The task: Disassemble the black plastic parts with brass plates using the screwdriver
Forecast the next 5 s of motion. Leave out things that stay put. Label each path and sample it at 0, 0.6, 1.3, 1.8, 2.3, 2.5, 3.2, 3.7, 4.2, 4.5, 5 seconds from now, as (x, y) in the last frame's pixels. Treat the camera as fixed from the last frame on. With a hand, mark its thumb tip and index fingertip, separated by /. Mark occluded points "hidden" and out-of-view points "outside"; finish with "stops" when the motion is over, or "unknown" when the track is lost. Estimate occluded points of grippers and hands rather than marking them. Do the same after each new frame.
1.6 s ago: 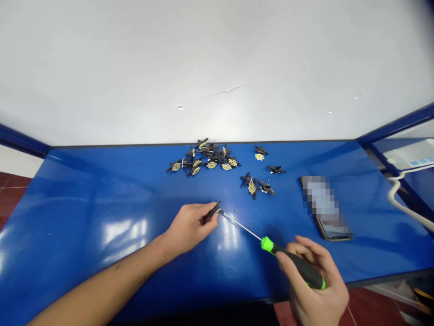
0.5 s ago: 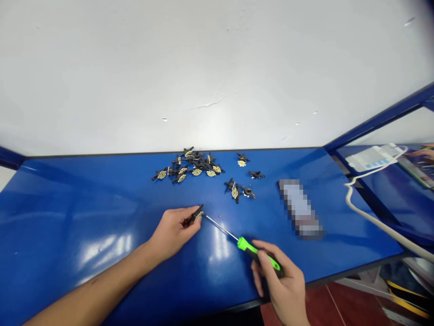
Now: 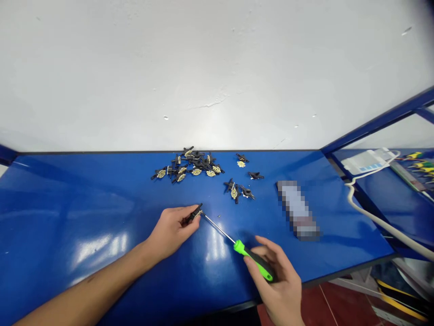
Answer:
green and black screwdriver: (241, 248) (239, 248) (249, 254) (248, 227) (245, 220) stops
black plastic housing: (193, 215) (192, 215) (191, 213) (193, 214) (194, 221) (196, 224) (191, 221) (194, 230) (191, 239) (186, 232) (189, 232)
brass plate: (198, 215) (197, 215) (196, 213) (198, 215) (200, 221) (201, 225) (191, 220) (194, 229) (194, 240) (209, 227) (202, 227)
left hand: (199, 218)/(201, 220) (199, 218)/(203, 218) (198, 215)/(202, 218) (200, 216)/(204, 214) (201, 224)/(205, 219) (200, 227)/(205, 221) (194, 219)/(185, 236) (199, 229)/(184, 242) (193, 237)/(184, 249) (182, 223)/(179, 241) (187, 231)/(183, 242)
right hand: (249, 256)/(254, 241) (243, 257)/(251, 237) (252, 262)/(254, 256) (250, 236)/(251, 229) (225, 227)/(220, 225) (206, 225)/(201, 232) (224, 224)/(219, 218) (205, 244)/(204, 228) (197, 246)/(196, 241) (212, 234)/(209, 232) (209, 235)/(203, 229)

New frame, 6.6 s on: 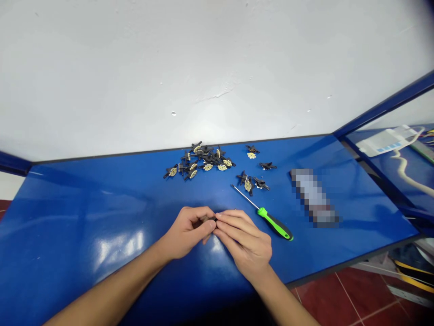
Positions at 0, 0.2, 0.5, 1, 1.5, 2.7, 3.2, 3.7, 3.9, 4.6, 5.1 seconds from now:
black plastic housing: (214, 220) (215, 214) (217, 212) (218, 210) (217, 210) (215, 210) (212, 207) stops
left hand: (216, 222)/(211, 233) (220, 218)/(224, 213) (223, 216)/(227, 209) (219, 214)/(221, 204) (221, 212)/(222, 206) (218, 208)/(217, 207) (214, 204)/(213, 204) (215, 205)/(212, 202) (216, 205)/(212, 202) (216, 207)/(213, 203) (214, 203)/(212, 202)
right hand: (218, 230)/(215, 223) (222, 227)/(219, 220) (225, 224)/(220, 216) (222, 228)/(216, 216) (221, 225)/(216, 216) (222, 219)/(216, 213) (235, 210)/(231, 203) (228, 217)/(222, 208) (233, 221)/(228, 214) (226, 217)/(222, 215) (229, 210)/(233, 224)

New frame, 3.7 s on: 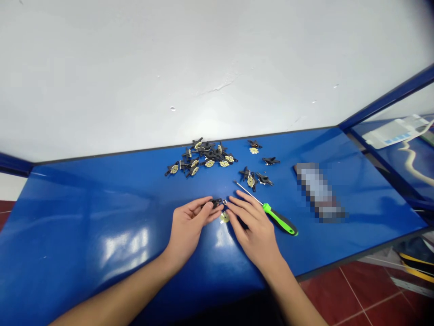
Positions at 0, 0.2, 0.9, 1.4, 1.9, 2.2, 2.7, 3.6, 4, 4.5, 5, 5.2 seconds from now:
black plastic housing: (216, 203) (217, 203) (217, 203) (216, 202) (214, 201) (214, 201) (211, 199) (212, 199) (211, 199) (205, 197) (209, 197) (210, 198)
left hand: (218, 202)/(214, 199) (218, 201)/(215, 199) (219, 204)/(216, 200) (217, 200)/(215, 198) (214, 199)/(213, 197) (215, 200)/(214, 198) (211, 196)/(212, 196) (210, 199)/(211, 195) (209, 197)/(210, 195) (203, 195)/(204, 193) (210, 199)/(211, 195) (211, 201)/(212, 195)
right hand: (231, 213)/(225, 205) (236, 217)/(231, 210) (229, 213)/(225, 212) (232, 207)/(237, 220) (239, 178)/(239, 185) (253, 158)/(253, 164) (250, 160)/(247, 160) (217, 206)/(211, 211) (220, 205)/(219, 211) (221, 203)/(221, 209) (216, 210)/(209, 201) (216, 208)/(207, 203)

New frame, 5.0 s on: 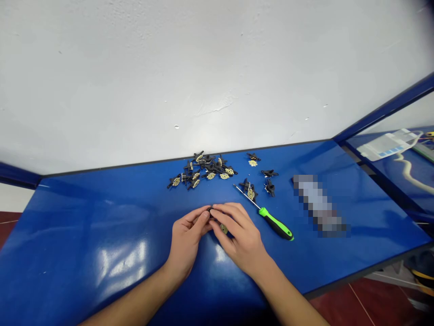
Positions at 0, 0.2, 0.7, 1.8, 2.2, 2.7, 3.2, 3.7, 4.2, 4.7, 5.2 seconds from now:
black plastic housing: (210, 210) (211, 211) (216, 221) (224, 226) (211, 211) (210, 214) (210, 215) (212, 217) (220, 221) stops
left hand: (210, 212)/(211, 207) (212, 214)/(213, 208) (213, 216)/(215, 212) (222, 231)/(227, 223) (213, 214)/(213, 210) (211, 215)/(209, 213) (210, 216)/(209, 215) (215, 218)/(212, 219) (222, 226)/(219, 220) (224, 226)/(221, 222) (226, 230)/(224, 223)
right hand: (217, 223)/(210, 214) (216, 222)/(208, 216) (225, 219)/(225, 215) (232, 227)/(223, 219) (225, 217)/(218, 217) (257, 220)/(249, 213) (295, 309)/(280, 290) (274, 281)/(269, 287) (229, 218)/(227, 221) (230, 225)/(226, 226) (227, 234)/(226, 236)

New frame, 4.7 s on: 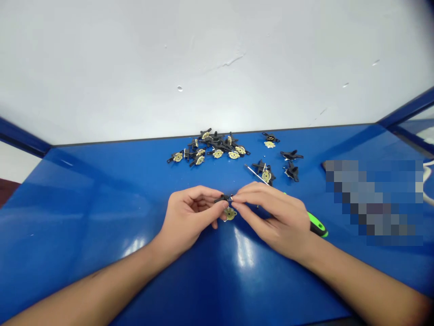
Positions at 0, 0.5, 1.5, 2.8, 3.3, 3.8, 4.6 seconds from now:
black plastic housing: (226, 198) (227, 203) (228, 205) (224, 196) (224, 198) (231, 200) (234, 206)
left hand: (229, 205)/(226, 200) (231, 211)/(230, 204) (232, 212)/(230, 205) (232, 199)/(229, 194) (232, 203)/(233, 195) (226, 203)/(237, 195) (231, 211)/(235, 207)
right hand: (237, 205)/(231, 204) (232, 215)/(231, 216) (237, 204)/(238, 198) (231, 202)/(225, 201) (228, 206)/(222, 192) (229, 212)/(223, 197) (228, 226)/(235, 210)

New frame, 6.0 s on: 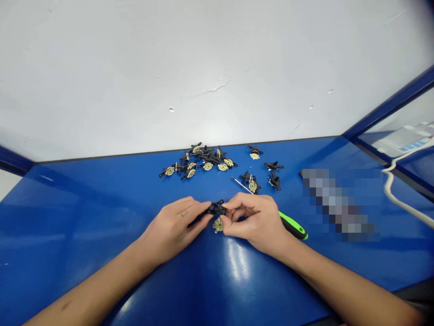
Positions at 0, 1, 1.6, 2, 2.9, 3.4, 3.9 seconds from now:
black plastic housing: (220, 208) (217, 205) (216, 206) (215, 207) (219, 212) (206, 198) (210, 204)
left hand: (207, 217)/(215, 207) (216, 215)/(216, 209) (222, 214)/(216, 207) (219, 213)/(215, 207) (222, 221)/(221, 209) (211, 204)/(206, 196) (214, 211)/(210, 203)
right hand: (221, 221)/(226, 219) (219, 214)/(218, 216) (223, 218)/(215, 203) (222, 222)/(215, 207) (222, 218)/(219, 213) (238, 206)/(230, 205) (225, 212)/(219, 213)

